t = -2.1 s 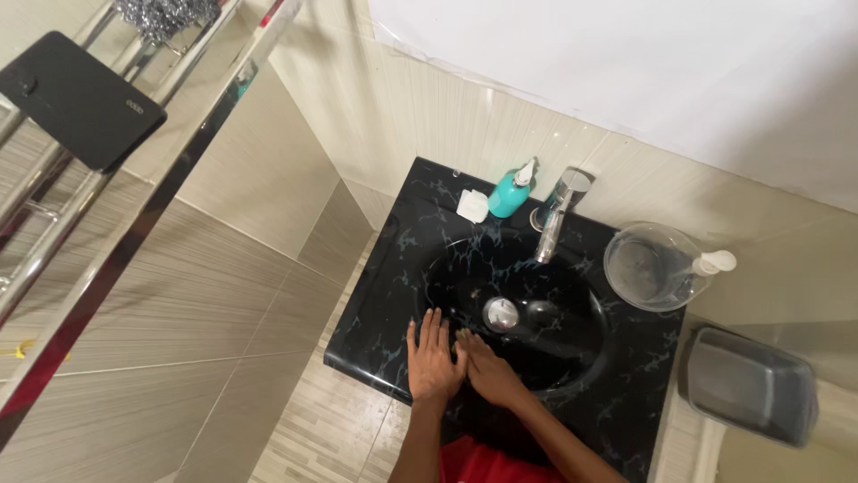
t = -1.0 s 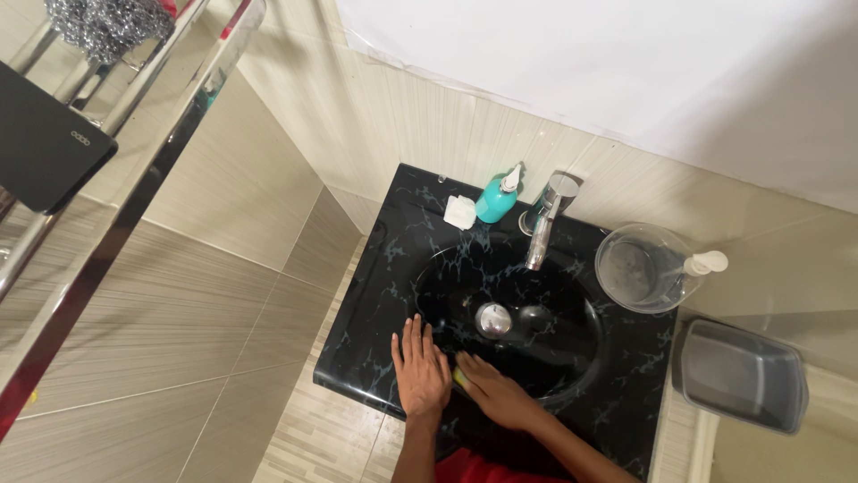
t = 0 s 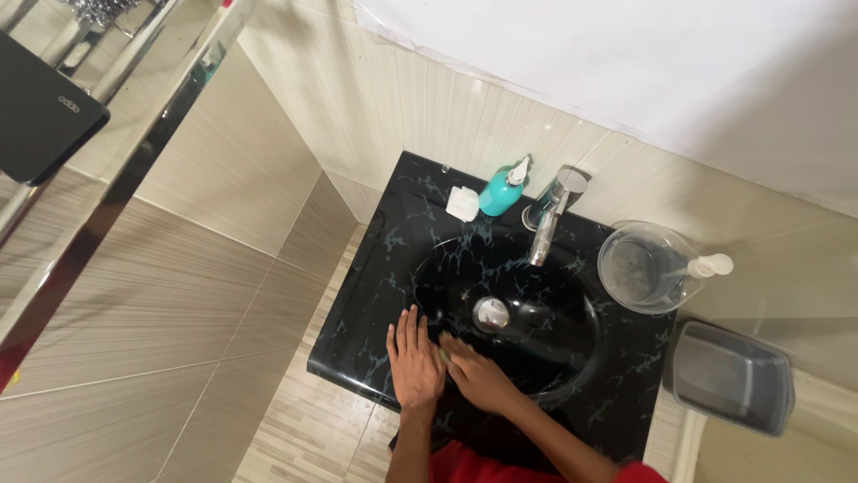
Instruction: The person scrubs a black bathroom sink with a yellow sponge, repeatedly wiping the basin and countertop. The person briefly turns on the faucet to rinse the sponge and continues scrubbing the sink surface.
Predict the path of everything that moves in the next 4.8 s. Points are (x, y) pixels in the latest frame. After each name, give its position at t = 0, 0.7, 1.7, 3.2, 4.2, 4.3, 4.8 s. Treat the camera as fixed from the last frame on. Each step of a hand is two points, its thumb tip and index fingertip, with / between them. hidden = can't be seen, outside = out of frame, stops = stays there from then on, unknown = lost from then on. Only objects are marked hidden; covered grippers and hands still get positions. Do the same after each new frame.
yellow and green sponge: (446, 352) (449, 341) (459, 370) (439, 349) (584, 369) (589, 367) (591, 334)
left hand: (434, 340)/(421, 315) (434, 340)/(422, 315) (434, 338)/(422, 314) (424, 333)/(416, 310) (435, 328)/(428, 313) (437, 325)/(430, 311) (458, 336)/(450, 330)
right hand: (450, 362)/(446, 337) (450, 359)/(440, 336) (464, 375)/(453, 353) (440, 352)/(433, 331) (561, 391)/(567, 356) (564, 386)/(572, 353) (567, 350)/(573, 328)

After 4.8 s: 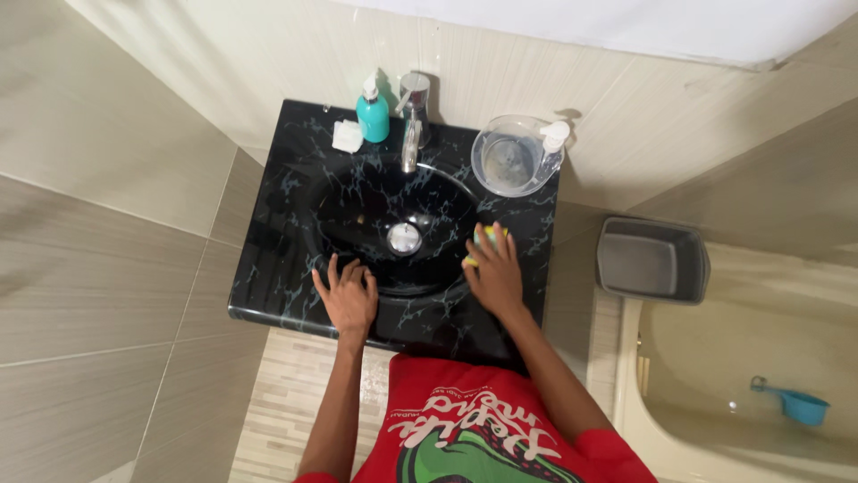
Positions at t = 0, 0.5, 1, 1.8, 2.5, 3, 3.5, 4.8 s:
yellow and green sponge: (485, 244) (481, 249) (462, 287) (463, 236) (457, 232) (415, 284) (459, 251) (405, 278)
left hand: (367, 272)/(363, 269) (383, 288)/(378, 283) (469, 287)/(450, 262) (480, 246)/(454, 222) (474, 242)/(450, 222) (413, 294)/(405, 275) (453, 270)/(454, 247) (413, 294)/(406, 290)
right hand: (465, 263)/(469, 243) (467, 267)/(465, 248) (474, 295)/(458, 268) (495, 267)/(498, 247) (479, 273)/(478, 249) (480, 273)/(477, 254) (479, 273)/(477, 252) (488, 270)/(482, 253)

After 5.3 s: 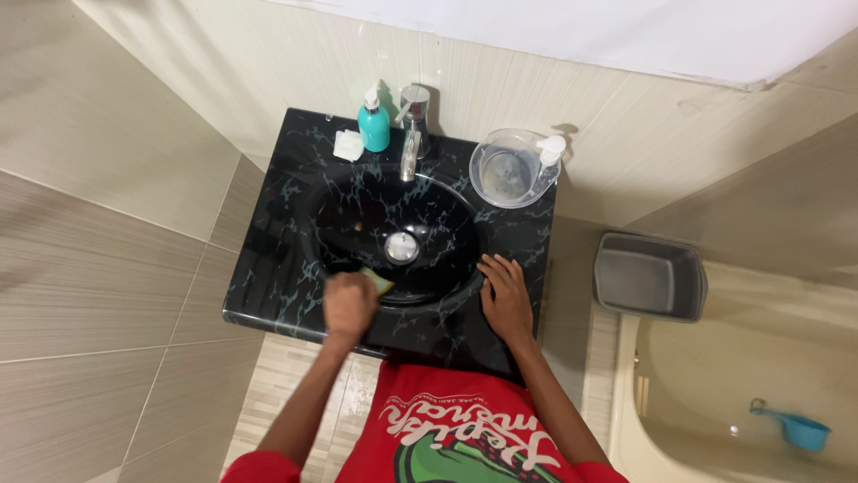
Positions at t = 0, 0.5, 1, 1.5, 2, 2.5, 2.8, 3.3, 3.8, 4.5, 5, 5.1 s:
yellow and green sponge: (374, 282) (444, 285) (397, 280) (380, 286) (358, 288) (340, 294) (378, 284) (392, 292) (411, 297) (376, 282) (358, 290) (374, 282)
left hand: (370, 280)/(364, 287) (461, 296)/(446, 288) (397, 289)/(389, 283) (353, 286)/(353, 276) (330, 276)/(333, 256) (325, 278)/(326, 258) (327, 275)/(328, 262) (331, 272)/(333, 262) (334, 275)/(336, 266) (312, 273)/(315, 265) stops
right hand: (487, 279)/(481, 265) (490, 279)/(484, 266) (488, 277)/(481, 266) (380, 296)/(389, 282) (354, 303)/(362, 281) (343, 298)/(347, 281) (373, 288)/(380, 274) (385, 302)/(391, 283) (401, 310)/(412, 287) (367, 289)/(382, 273) (360, 294)/(370, 284) (370, 285)/(381, 274)

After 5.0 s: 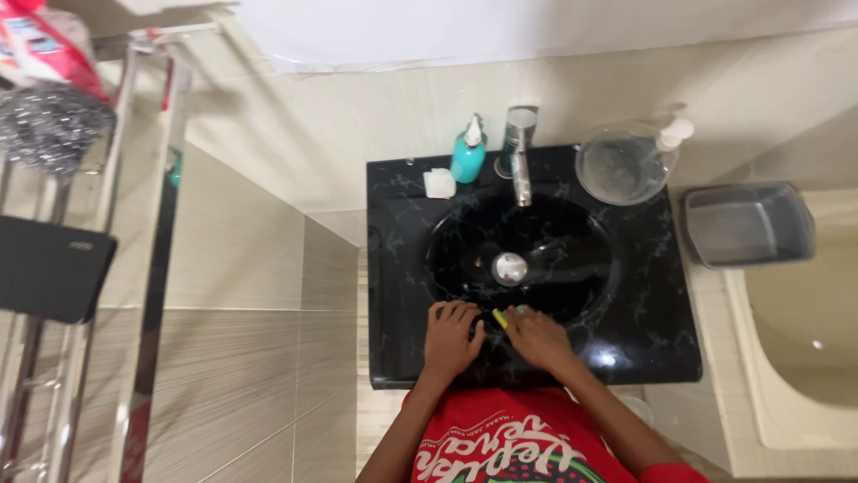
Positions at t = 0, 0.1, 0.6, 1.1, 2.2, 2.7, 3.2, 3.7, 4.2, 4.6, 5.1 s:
yellow and green sponge: (505, 318) (520, 306) (523, 324) (527, 329) (480, 311) (513, 311) (548, 312) (531, 339) (522, 330) (514, 322) (501, 336)
right hand: (513, 322)/(512, 308) (520, 311)/(522, 295) (530, 334)/(526, 312) (526, 337)/(517, 315) (486, 313)/(485, 300) (499, 307)/(510, 297) (539, 317)/(544, 297) (521, 343)/(518, 315) (481, 320)/(485, 299) (504, 321)/(512, 302) (495, 341)/(496, 315)

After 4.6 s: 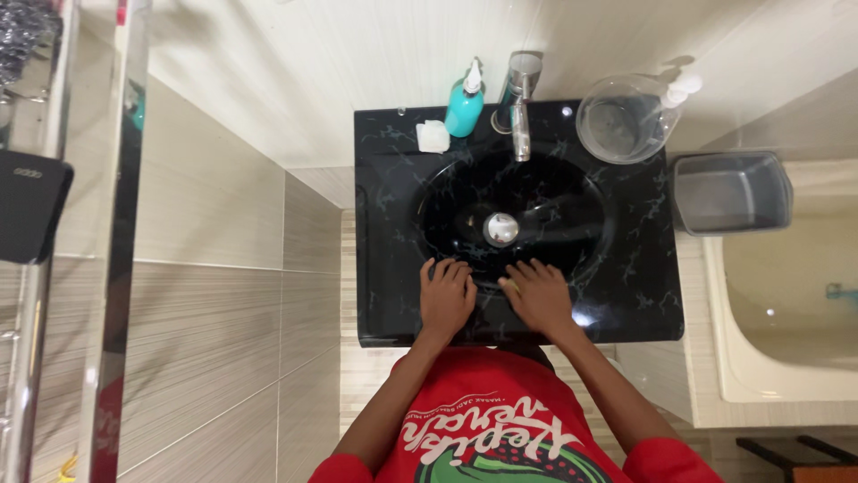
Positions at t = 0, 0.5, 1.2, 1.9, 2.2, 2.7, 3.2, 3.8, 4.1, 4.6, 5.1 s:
yellow and green sponge: (512, 283) (498, 297) (548, 271) (564, 265) (566, 259) (576, 255) (589, 243) (545, 265) (615, 233) (558, 260) (568, 255)
left hand: (469, 277)/(469, 269) (472, 276)/(472, 269) (562, 288)/(540, 258) (571, 273)/(559, 264) (583, 270)/(553, 261) (576, 258)/(561, 263) (619, 254)/(591, 233) (559, 268)/(539, 276) (630, 242)/(617, 224) (571, 267)/(554, 266) (571, 262)/(560, 258)
right hand: (502, 282)/(510, 263) (493, 302)/(493, 276) (559, 279)/(550, 252) (645, 263)/(636, 244) (641, 261)/(631, 243) (644, 257)/(638, 234) (638, 254)/(634, 229) (642, 255)/(638, 229) (643, 253)/(643, 224) (642, 250)/(640, 223) (644, 248)/(646, 219)

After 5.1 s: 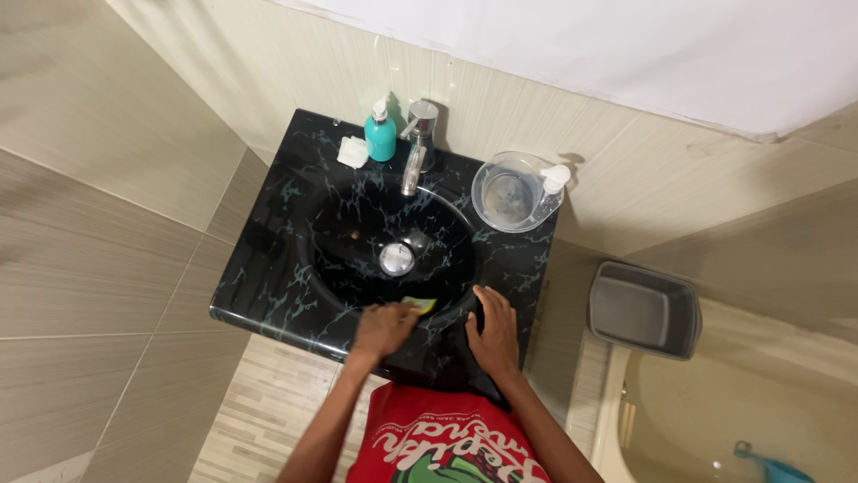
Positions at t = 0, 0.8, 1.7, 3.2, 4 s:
yellow and green sponge: (418, 306) (431, 305) (416, 305) (342, 289) (325, 269)
left hand: (414, 312)/(413, 308) (425, 314)/(425, 306) (406, 319)/(408, 308) (277, 272)/(278, 246) (283, 279)/(284, 251)
right hand: (472, 315)/(478, 288) (472, 316)/(476, 290) (470, 315)/(471, 292) (348, 302)/(346, 292) (331, 281)/(331, 267)

